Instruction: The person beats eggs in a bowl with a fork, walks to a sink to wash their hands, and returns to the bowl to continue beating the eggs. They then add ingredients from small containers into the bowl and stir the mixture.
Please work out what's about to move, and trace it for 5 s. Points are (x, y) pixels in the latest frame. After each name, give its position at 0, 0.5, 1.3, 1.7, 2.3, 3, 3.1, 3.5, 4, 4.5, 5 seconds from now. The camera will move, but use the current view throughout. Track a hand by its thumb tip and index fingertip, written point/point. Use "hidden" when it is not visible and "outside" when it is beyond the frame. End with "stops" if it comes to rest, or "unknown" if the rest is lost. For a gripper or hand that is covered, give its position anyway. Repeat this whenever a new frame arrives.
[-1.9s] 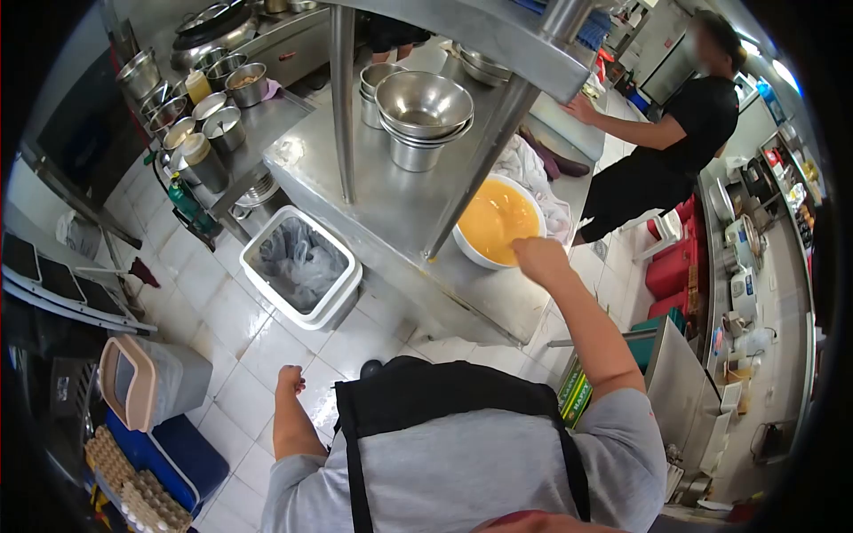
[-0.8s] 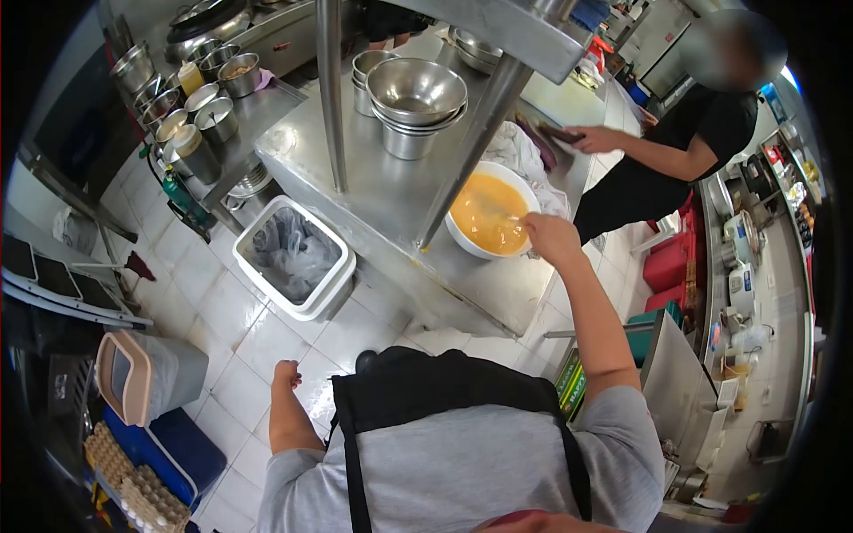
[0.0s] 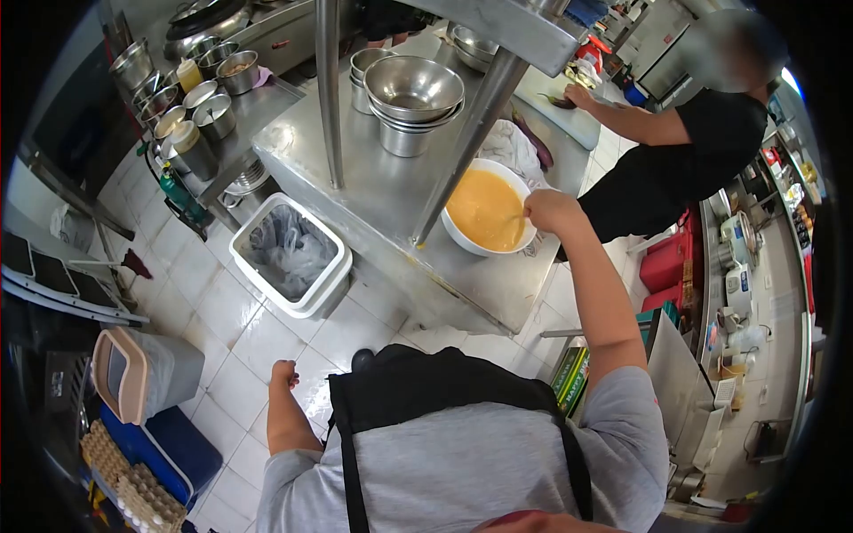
metal fork: (516, 217) (505, 215) (510, 208) (524, 225) (521, 217) (524, 209) (516, 216) (524, 211) (556, 195) (537, 227) (468, 228)
left hand: (293, 363)/(294, 367) (293, 365)/(293, 367) (293, 362)/(294, 366) (292, 356)/(292, 358) (289, 361)/(289, 367) (293, 367)/(296, 374) (293, 367)/(297, 375) (293, 370)/(296, 374) (295, 376)/(297, 380) (244, 313)/(242, 313) (205, 324)/(206, 330)
right hand: (532, 218)/(527, 216) (520, 206)/(519, 204) (533, 184)/(532, 180) (544, 206)/(547, 193) (548, 205)/(553, 191) (547, 202)/(549, 188) (545, 205)/(545, 190) (549, 202)/(551, 190) (599, 198)/(596, 182) (565, 224)/(567, 213) (398, 251)/(408, 247)

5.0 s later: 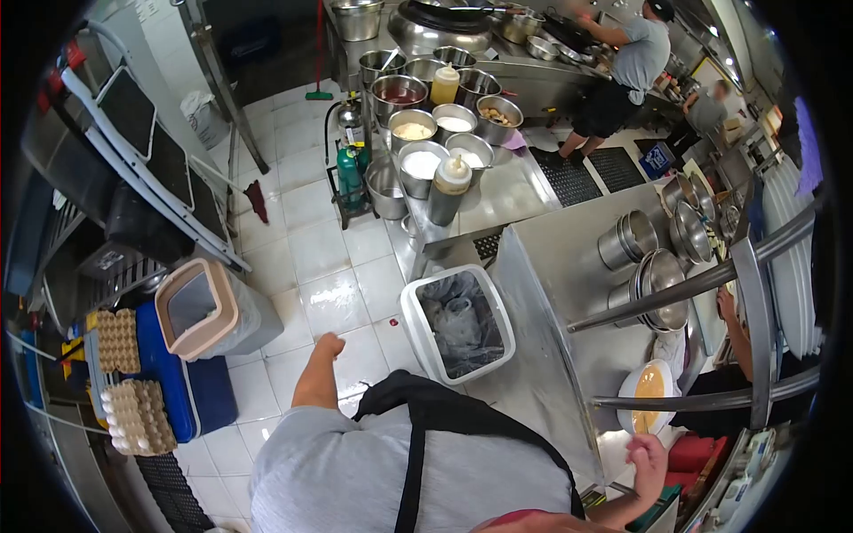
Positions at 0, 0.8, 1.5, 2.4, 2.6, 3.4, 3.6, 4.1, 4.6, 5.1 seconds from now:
long-handled metal spoon: hidden (460, 140) (439, 129) (445, 139) (436, 143) (460, 146) (477, 141) (584, 304) (668, 478) (682, 450)
left hand: (341, 341)/(335, 343) (297, 323)/(294, 324) (301, 307)/(299, 308) (299, 306)/(298, 307) (298, 308)/(297, 310) (300, 303)/(297, 304) (298, 305)/(297, 308) (331, 292)/(326, 292) (381, 296)/(383, 292) (339, 381)/(339, 374)
right hand: (633, 448)/(631, 441) (481, 155)/(481, 155) (481, 130)/(474, 140) (488, 141)/(479, 149) (477, 141)/(469, 151) (506, 155)/(496, 161) (523, 159)/(514, 164) (610, 367)/(598, 366) (649, 519)/(647, 515) (677, 469)/(674, 464)

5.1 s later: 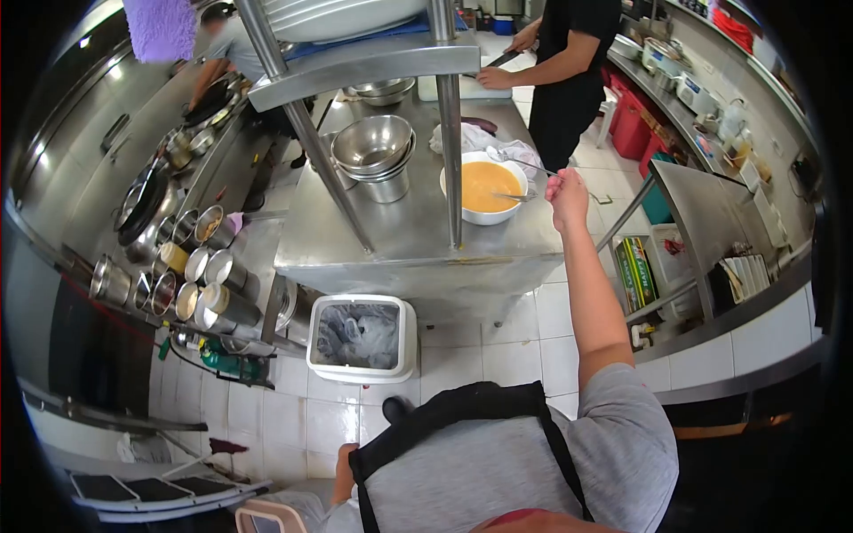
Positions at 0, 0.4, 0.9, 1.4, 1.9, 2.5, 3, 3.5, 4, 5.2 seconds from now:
metal fork: (510, 196) (510, 196) (510, 196) (510, 196) (510, 196) (501, 184) (502, 198) hidden hidden (500, 172)
long-handled metal spoon: (526, 164) (535, 163) (350, 209) (228, 254) hidden hidden hidden hidden hidden hidden
left hand: (366, 459)/(362, 455) (361, 467)/(357, 463) (328, 449)/(332, 454) (334, 494)/(339, 499) (332, 475)/(334, 479) (391, 391)/(385, 387) (411, 468)/(414, 473) (408, 362)/(406, 367) (430, 351)/(426, 358) (424, 375)/(417, 382)
right hand: (567, 169)/(558, 173) (562, 171)/(553, 177) (557, 228)/(552, 236) (241, 241)/(243, 243) (318, 271)/(316, 273) (514, 186)/(511, 187) (513, 189)/(508, 192) (509, 190)/(508, 188) (515, 187)/(512, 188) (513, 160)/(511, 163)

